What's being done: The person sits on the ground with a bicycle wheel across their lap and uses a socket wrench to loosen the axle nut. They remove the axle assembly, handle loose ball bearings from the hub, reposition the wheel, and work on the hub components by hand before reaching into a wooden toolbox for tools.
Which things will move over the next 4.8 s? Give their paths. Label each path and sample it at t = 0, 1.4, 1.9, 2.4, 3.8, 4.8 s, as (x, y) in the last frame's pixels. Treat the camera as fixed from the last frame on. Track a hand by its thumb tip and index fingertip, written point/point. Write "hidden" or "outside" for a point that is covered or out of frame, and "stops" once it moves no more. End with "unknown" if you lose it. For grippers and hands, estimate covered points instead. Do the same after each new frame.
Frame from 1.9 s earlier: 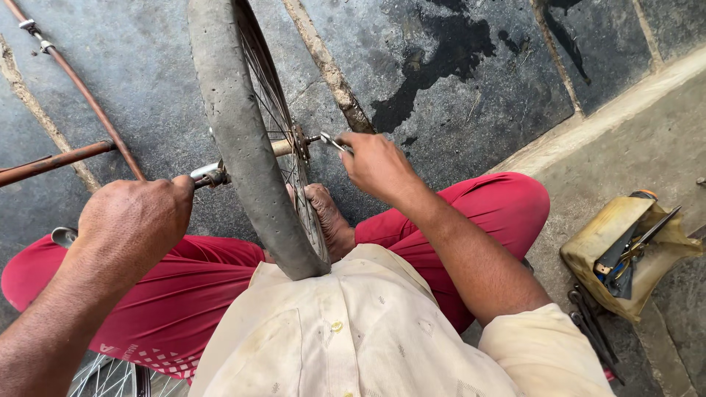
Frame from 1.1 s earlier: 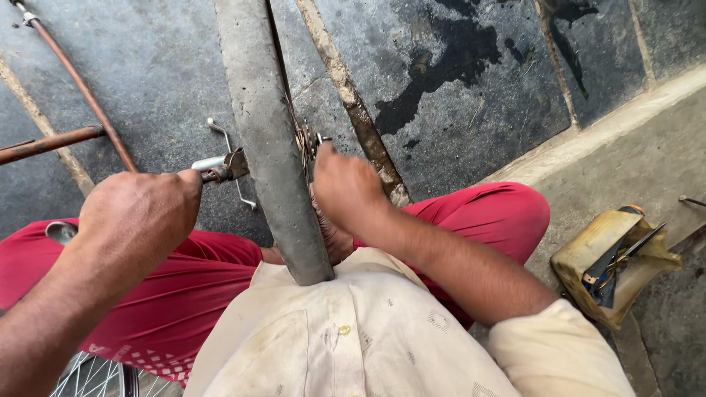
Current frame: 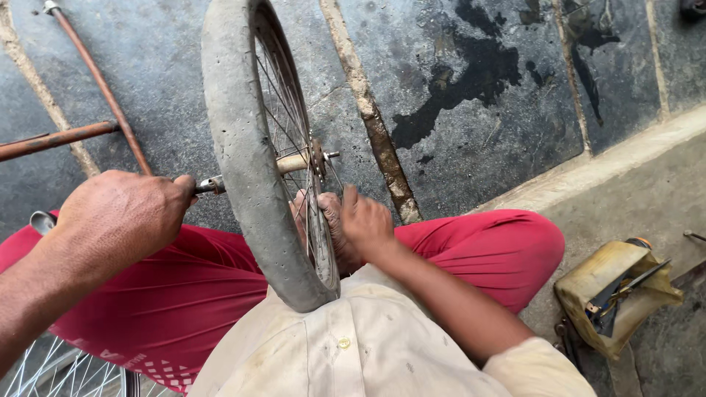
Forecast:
bicycle wheel with worn grey tyre: (270, 160) (286, 154) (310, 149) (331, 141) (370, 138) (368, 136)
dark locking pliers: (193, 189) (204, 172) (213, 162) (230, 152) (272, 121) (281, 128)
short steel spanner: (336, 179) (333, 122) (350, 163) hidden hidden hidden
left hand: (187, 203)/(169, 201) (182, 183)/(175, 184) (196, 170)/(186, 172) (207, 152)/(201, 158) (270, 127)/(260, 108) (233, 164)/(225, 157)
right hand: (333, 202)/(348, 189) (332, 85)/(329, 86) (346, 168)/(350, 161) (386, 195)/(381, 181) (371, 159)/(367, 154) (368, 170)/(365, 167)

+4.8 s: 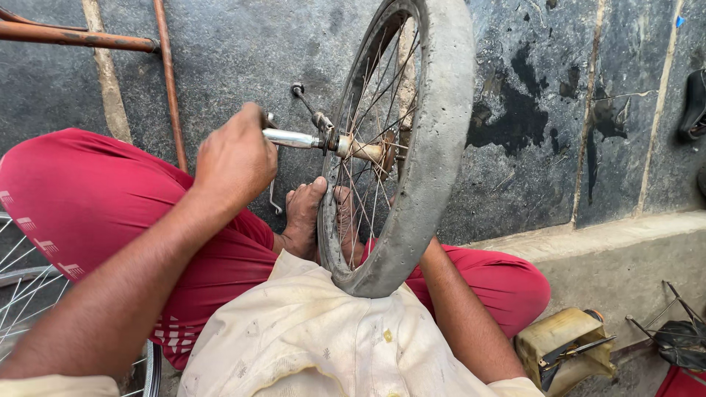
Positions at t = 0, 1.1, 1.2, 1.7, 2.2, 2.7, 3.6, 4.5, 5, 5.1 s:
bicycle wheel with worn grey tyre: (395, 149) (385, 142) (385, 142) (386, 143) (384, 142) (384, 142) (383, 144) (381, 138) stops
long offset ring spanner: (274, 176) (274, 176) (273, 175) (270, 180) (267, 190) (282, 220) (285, 216) (287, 193) (274, 211) (277, 216)
left hand: (263, 138)/(255, 128) (273, 158)/(266, 157) (280, 158)/(269, 149) (273, 143)/(272, 133) (239, 126)/(239, 114) (257, 161)/(259, 153) (259, 164)/(262, 155) (271, 165)/(273, 155) (286, 171)/(288, 159) (290, 175)/(289, 164)
right hand: (386, 182)/(382, 177) (365, 193)/(365, 184) (363, 194)/(365, 185) (361, 192)/(363, 181) (362, 190)/(364, 178) (365, 191)/(368, 178) (365, 192)/(370, 176) (360, 190)/(366, 171) (366, 185)/(373, 164) (366, 184)/(373, 161)

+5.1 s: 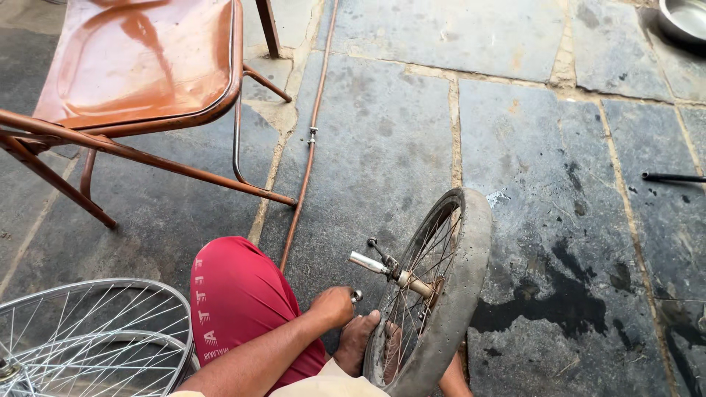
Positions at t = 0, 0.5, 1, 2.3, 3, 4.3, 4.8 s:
long offset ring spanner: (353, 298) (360, 309) (361, 309) (358, 298) (334, 291) (345, 273) (340, 278)
left hand: (353, 304)/(354, 297) (367, 315)/(361, 311) (374, 316)/(362, 312) (367, 303)/(362, 299) (359, 265)/(348, 264) (374, 258)/(370, 256) (362, 262)/(361, 256)
right hand: (417, 333)/(426, 315) (416, 334)/(419, 323) (414, 335)/(419, 321) (404, 341)/(413, 337) (448, 301)/(442, 289) (442, 291)/(433, 285) (438, 296)/(435, 286)

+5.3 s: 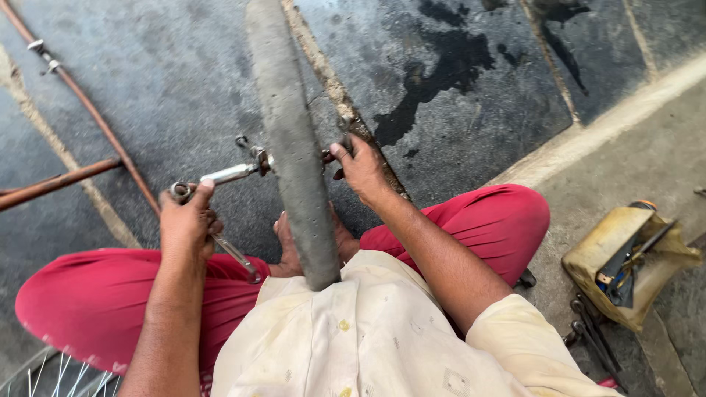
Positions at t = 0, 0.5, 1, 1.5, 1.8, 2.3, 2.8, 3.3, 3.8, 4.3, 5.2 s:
bicycle wheel with worn grey tyre: (293, 149) (322, 141) (330, 140) (335, 138) (334, 138) (336, 142) (339, 138) (333, 148) (291, 162) (280, 156) (274, 161)
dark locking pliers: (256, 152) (256, 152) (256, 152) (256, 152) (256, 152) (283, 191) (288, 197) (284, 196) (276, 214) hidden hidden
long offset ring spanner: (215, 234) (248, 227) (245, 228) (273, 212) (245, 186) (226, 204) stops
short steel spanner: (346, 144) hidden hidden hidden hidden hidden hidden hidden (371, 144) (337, 155) (322, 145)
left hand: (207, 183)/(191, 189) (234, 193)/(219, 184) (230, 188)/(223, 187) (275, 216)/(272, 202) (268, 183)/(236, 141) (299, 200)/(296, 188) (311, 204)/(323, 215) (296, 198)/(326, 208) (291, 210)/(314, 210) (293, 222)/(304, 222) (291, 222)/(307, 218)
right hand: (330, 144)/(330, 150) (352, 133)/(338, 134) (358, 133)/(339, 136) (360, 134)/(342, 137) (359, 134)/(341, 137) (359, 137)/(340, 141) (359, 134)/(341, 139) (357, 142)/(339, 146) (364, 159)/(363, 151) (358, 163)/(364, 180) (315, 128)/(307, 124)

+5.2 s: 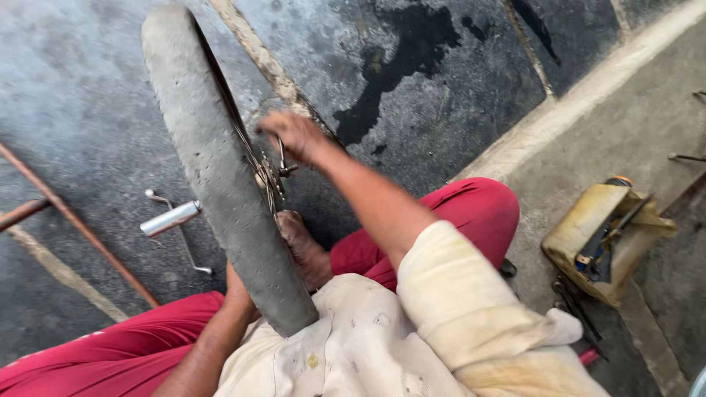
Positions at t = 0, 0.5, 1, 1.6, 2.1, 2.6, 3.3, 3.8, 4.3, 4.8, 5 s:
bicycle wheel with worn grey tyre: (229, 176) (258, 173) (245, 171) (282, 163) (290, 166) (286, 162) (281, 166) (276, 167) (255, 177) (231, 176) (271, 174)
dark locking pliers: hidden (237, 219) (231, 223) (248, 221) (251, 222) (252, 220) (245, 221) stops
short steel spanner: (281, 151) (300, 187) (275, 149) hidden hidden hidden hidden hidden (316, 93) (295, 161) (308, 147)
left hand: (258, 239)/(276, 231) (254, 230)/(272, 233) (259, 231)/(272, 229) (268, 217)/(275, 219) (270, 218)/(278, 218) (270, 217)/(275, 216) (270, 215)/(279, 218) (265, 223)/(276, 223) (256, 231)/(274, 234) (263, 239)/(269, 233) (259, 224)/(270, 227)
right hand: (270, 134)/(261, 130) (305, 228)/(316, 215) (256, 105)/(258, 99) (276, 168)/(270, 163) (333, 241)/(335, 228) (286, 126)/(282, 108) (288, 144)/(290, 118) (292, 145)/(276, 137) (318, 115)/(328, 111) (317, 154)/(328, 162) (304, 133)/(313, 142)

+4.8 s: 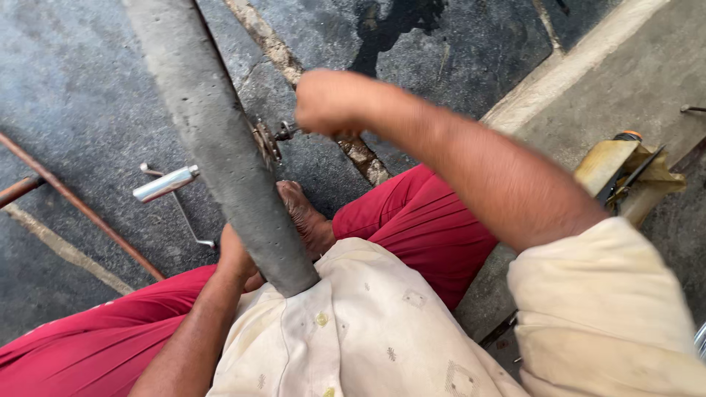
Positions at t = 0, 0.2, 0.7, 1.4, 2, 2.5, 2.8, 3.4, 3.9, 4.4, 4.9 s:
bicycle wheel with worn grey tyre: (226, 149) (266, 144) (292, 134) (237, 145) (238, 139) (276, 134) (295, 121) (284, 128) (299, 117) (288, 120) (285, 121)
dark locking pliers: (238, 198) (240, 197) (254, 192) (234, 207) (232, 198) (254, 191) (256, 178) (255, 178) (262, 180) stops
short steel spanner: (290, 129) (304, 113) (290, 110) (273, 106) (288, 138) hidden hidden hidden hidden hidden hidden
left hand: (264, 214)/(270, 207) (259, 198)/(271, 201) (275, 189)/(275, 199) (262, 209)/(272, 199) (261, 204)/(265, 195) (270, 190)/(273, 195) (275, 178)/(278, 194) (273, 181)/(276, 193) (281, 182)/(277, 191) stops
right hand: (313, 120)/(325, 128) (298, 98)/(308, 108) (312, 184)/(297, 161) (252, 71)/(254, 66) (278, 144)/(279, 140) (309, 163)/(287, 143) (315, 197)/(308, 187) (260, 56)/(256, 43) (301, 183)/(297, 178) (314, 181)/(309, 190) (257, 36)/(258, 59)

